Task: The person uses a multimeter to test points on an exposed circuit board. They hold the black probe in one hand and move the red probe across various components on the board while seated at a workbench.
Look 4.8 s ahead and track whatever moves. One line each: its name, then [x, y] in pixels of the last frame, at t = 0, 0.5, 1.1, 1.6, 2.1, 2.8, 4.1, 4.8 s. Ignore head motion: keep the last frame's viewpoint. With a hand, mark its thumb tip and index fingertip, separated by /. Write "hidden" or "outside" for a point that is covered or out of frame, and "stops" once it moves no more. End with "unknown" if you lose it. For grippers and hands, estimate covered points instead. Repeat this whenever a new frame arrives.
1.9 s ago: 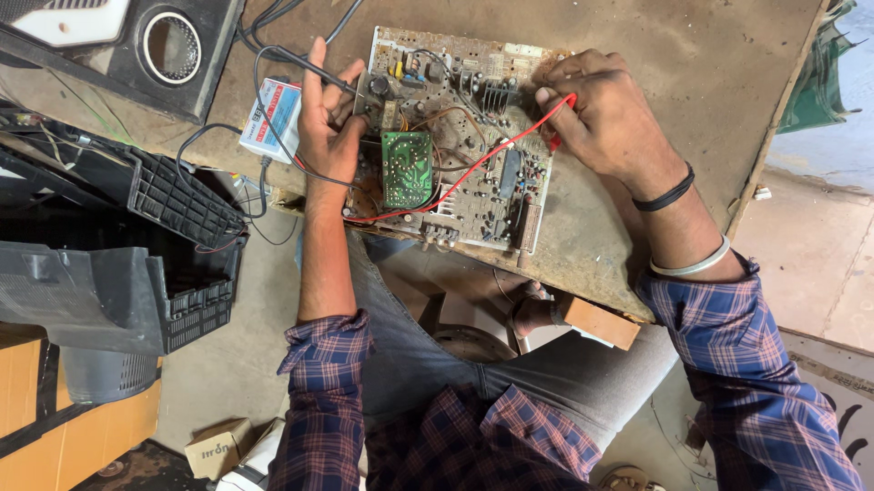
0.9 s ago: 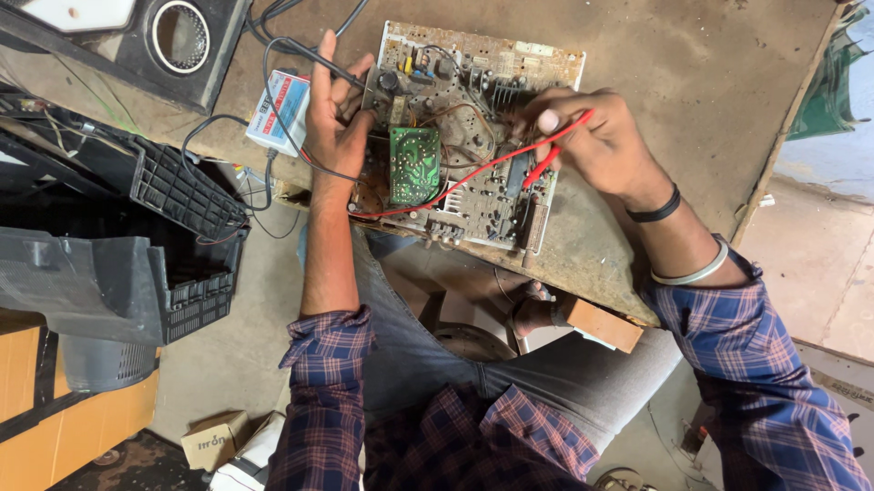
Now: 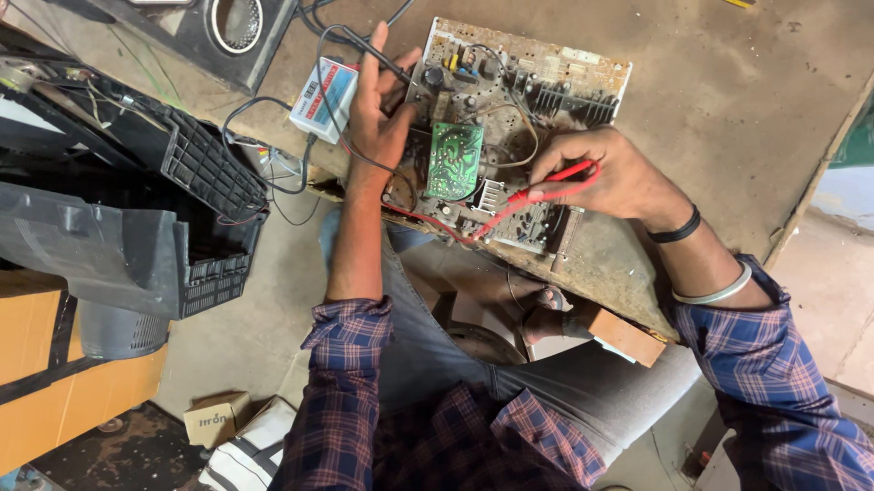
red multimeter probe: [557, 177] [550, 187] [540, 180] [544, 183] [542, 182] [546, 180] [546, 189] [544, 191]
right hand: [539, 201]/[536, 184] [548, 207]/[527, 193] [530, 201]/[515, 187] [533, 201]/[518, 189] [530, 201]/[514, 190] [537, 198]/[518, 185] [538, 206]/[524, 193] [533, 206]/[518, 196]

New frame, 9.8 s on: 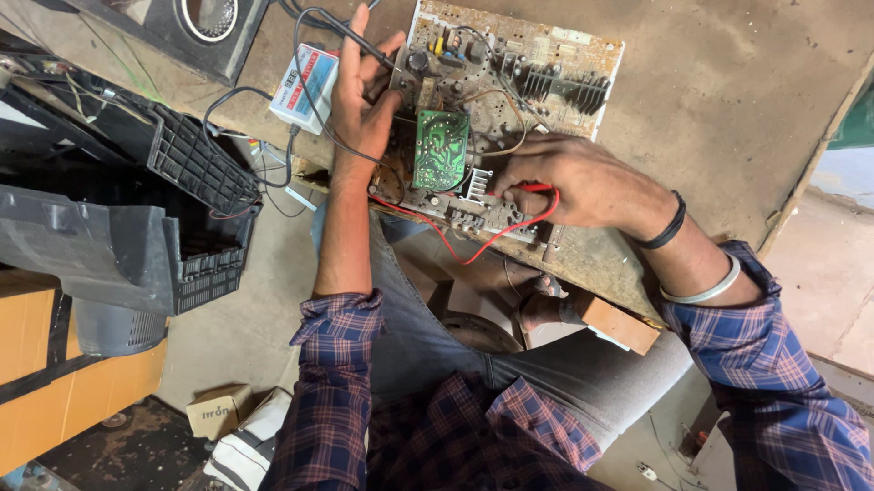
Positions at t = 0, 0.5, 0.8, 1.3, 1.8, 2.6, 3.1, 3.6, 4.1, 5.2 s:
red multimeter probe: [527, 188] [532, 187] [534, 187] [531, 185] [533, 184] [540, 180] [542, 182] [542, 183] [545, 184] [533, 182]
right hand: [516, 202]/[499, 191] [522, 203]/[504, 191] [519, 203]/[502, 192] [518, 201]/[498, 191] [522, 198]/[500, 191] [531, 191]/[507, 185] [528, 195]/[507, 188] [529, 195]/[507, 188] [533, 199]/[511, 190] [522, 198]/[499, 189]

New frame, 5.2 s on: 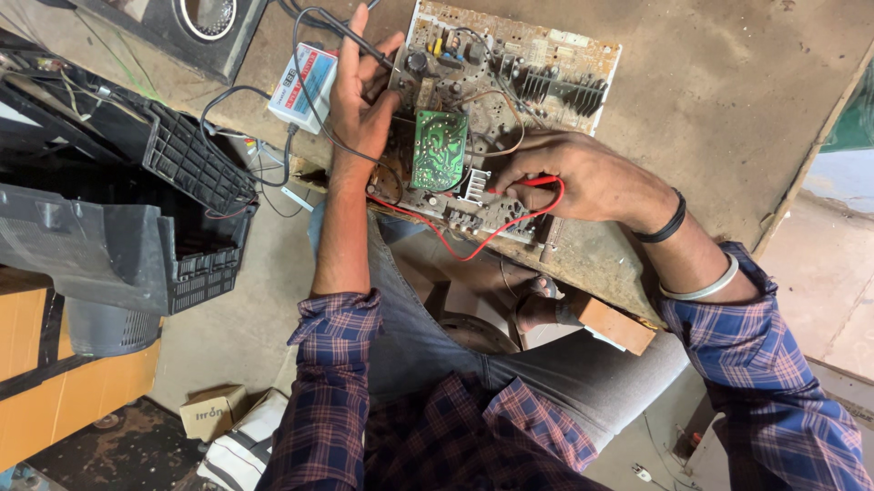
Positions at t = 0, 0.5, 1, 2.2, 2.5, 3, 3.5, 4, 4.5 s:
red multimeter probe: [530, 183] [530, 183] [533, 184] [523, 178] [530, 169] [524, 166] [526, 165] [521, 173] [521, 176]
right hand: [519, 199]/[496, 190] [521, 194]/[500, 185] [514, 199]/[497, 192] [522, 194]/[506, 174] [522, 190]/[509, 172] [515, 181]/[514, 165] [513, 183]/[511, 168] [511, 189]/[506, 174] [511, 193]/[505, 176]

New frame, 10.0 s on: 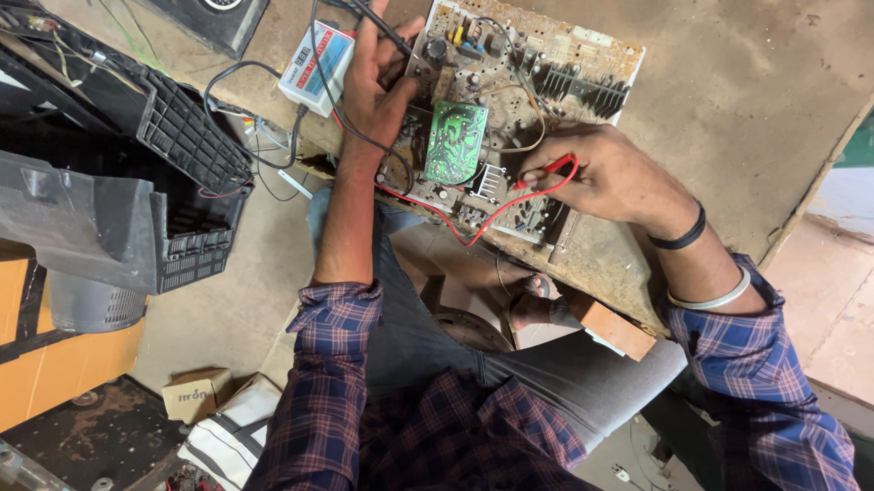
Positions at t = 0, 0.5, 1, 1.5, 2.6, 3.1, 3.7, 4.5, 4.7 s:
red multimeter probe: [546, 170] [542, 182] [535, 198] [540, 187] [540, 184] [535, 192] [537, 188] [602, 141] [617, 139]
left hand: [410, 82]/outside [411, 83]/outside [412, 80]/outside [411, 81]/outside [408, 82]/outside [408, 84]/outside [407, 84]/outside [412, 99]/[381, 16] [412, 100]/[381, 19]
right hand: [540, 187]/[527, 174] [532, 200]/[519, 187] [527, 216]/[518, 201] [533, 205]/[515, 192] [533, 202]/[517, 188] [523, 213]/[508, 198] [529, 207]/[512, 195] [592, 146]/[598, 128] [606, 145]/[615, 126]

